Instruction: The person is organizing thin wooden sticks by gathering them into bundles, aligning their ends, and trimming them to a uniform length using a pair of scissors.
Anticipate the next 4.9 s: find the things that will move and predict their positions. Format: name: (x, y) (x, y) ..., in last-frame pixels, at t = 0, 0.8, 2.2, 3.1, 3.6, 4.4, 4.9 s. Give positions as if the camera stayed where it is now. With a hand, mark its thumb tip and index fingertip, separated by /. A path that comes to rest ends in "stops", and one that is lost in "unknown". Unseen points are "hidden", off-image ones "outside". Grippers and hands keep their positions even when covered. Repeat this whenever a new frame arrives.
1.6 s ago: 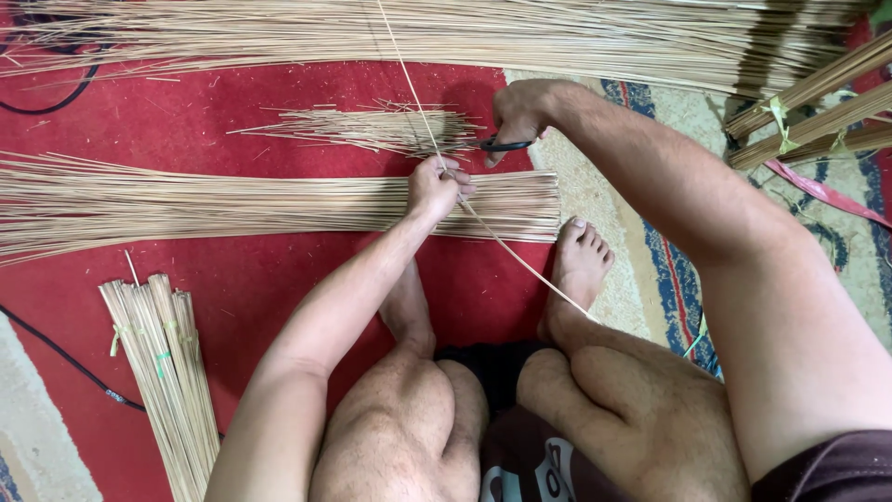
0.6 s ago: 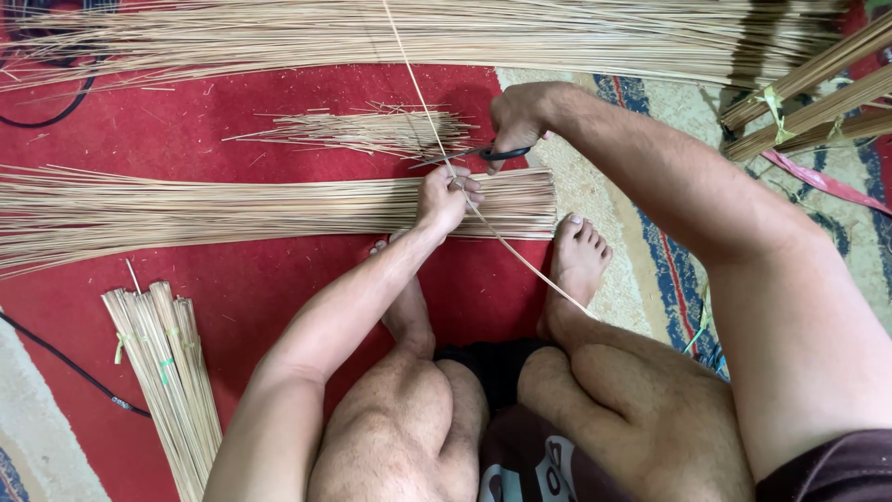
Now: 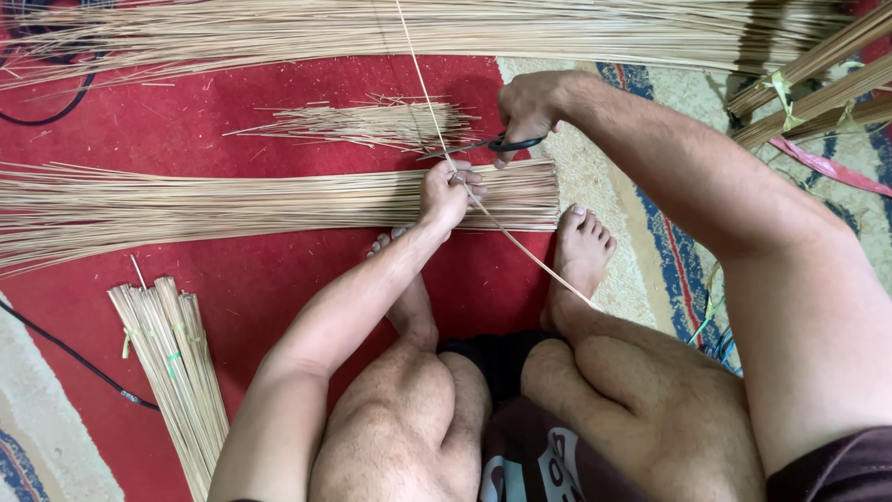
black-handled scissors: (488, 144) (493, 141) (490, 136) (531, 90) stops
pair of thin wooden sticks: (481, 208) (489, 208) (536, 249) (557, 239) (548, 203) (477, 146) (454, 124)
left hand: (459, 189)/(468, 167) (464, 188)/(474, 163) (470, 172)/(477, 152) (391, 114)/(396, 100) (355, 93)/(360, 77) (450, 110)/(461, 104) (390, 92)/(416, 105)
right hand: (498, 166)/(533, 147) (510, 163)/(534, 138) (497, 158)/(535, 143) (481, 163)/(480, 174) (477, 164)/(473, 171) (482, 144)/(477, 157) (509, 142)/(507, 156)

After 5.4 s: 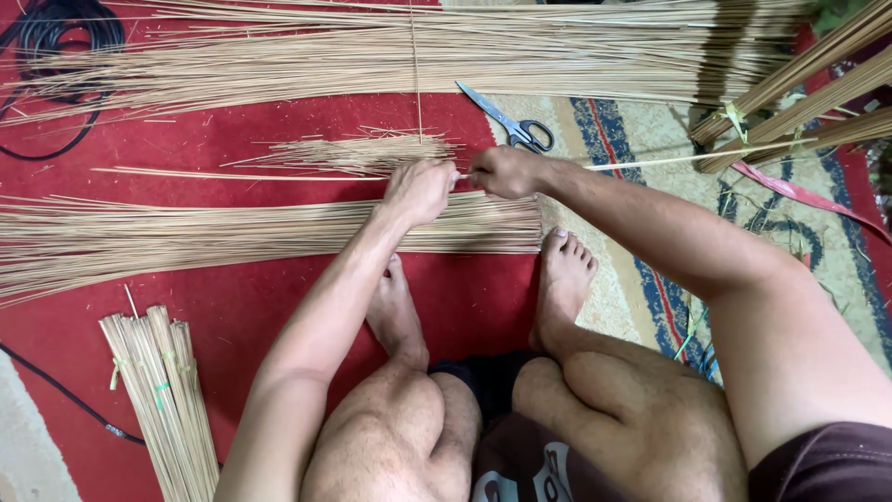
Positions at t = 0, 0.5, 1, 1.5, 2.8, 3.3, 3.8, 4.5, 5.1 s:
pair of thin wooden sticks: (460, 176) (348, 178) (265, 176) (255, 192) (287, 211) (286, 212) hidden hidden hidden
short thin stick piece: (415, 75) (415, 75) (415, 75) (415, 75) (415, 75) (415, 75) (415, 75) (429, 90) (434, 121)
left hand: (447, 181)/(446, 188) (450, 184)/(452, 183) (378, 169)/(377, 167) (448, 184)/(452, 176) (447, 213)/(445, 210) (447, 214)/(445, 209) (440, 187)/(437, 185) (427, 136)/(428, 136) (438, 148)/(439, 130)
right hand: (477, 183)/(477, 192) (478, 183)/(486, 188) (549, 141)/(552, 147) (489, 175)/(491, 179) (538, 198)/(537, 193) (542, 198)/(542, 195) (535, 171)/(542, 172) (501, 125)/(505, 115) (476, 140)/(479, 144)

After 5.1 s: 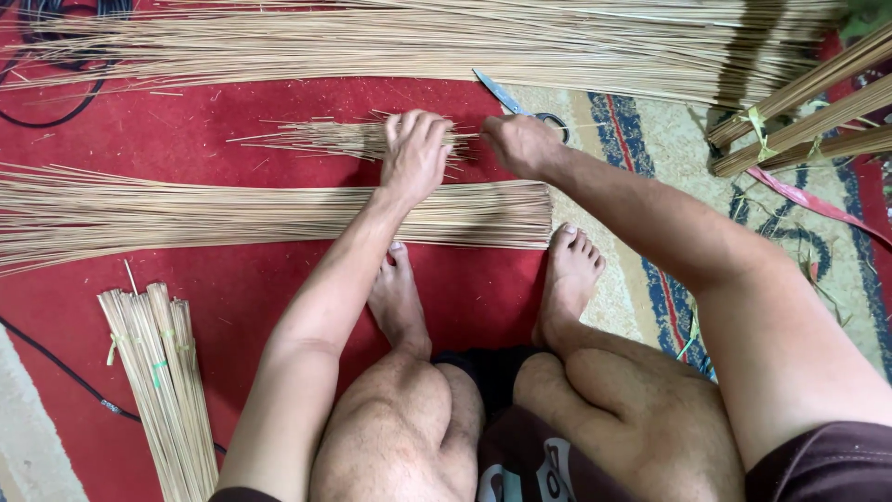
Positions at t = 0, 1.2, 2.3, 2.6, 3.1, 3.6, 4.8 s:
left hand: (446, 146)/(448, 127) (412, 148)/(414, 131) (426, 63)/(428, 28) (441, 49)/(439, 26) (443, 42)/(444, 32) (445, 47)/(450, 25) (433, 105)/(433, 107)
right hand: (485, 140)/(489, 144) (490, 146)/(499, 128) (536, 81)/(534, 69) (523, 50)/(525, 50) (517, 46)/(516, 45) (517, 44)/(519, 33) (465, 104)/(473, 108)

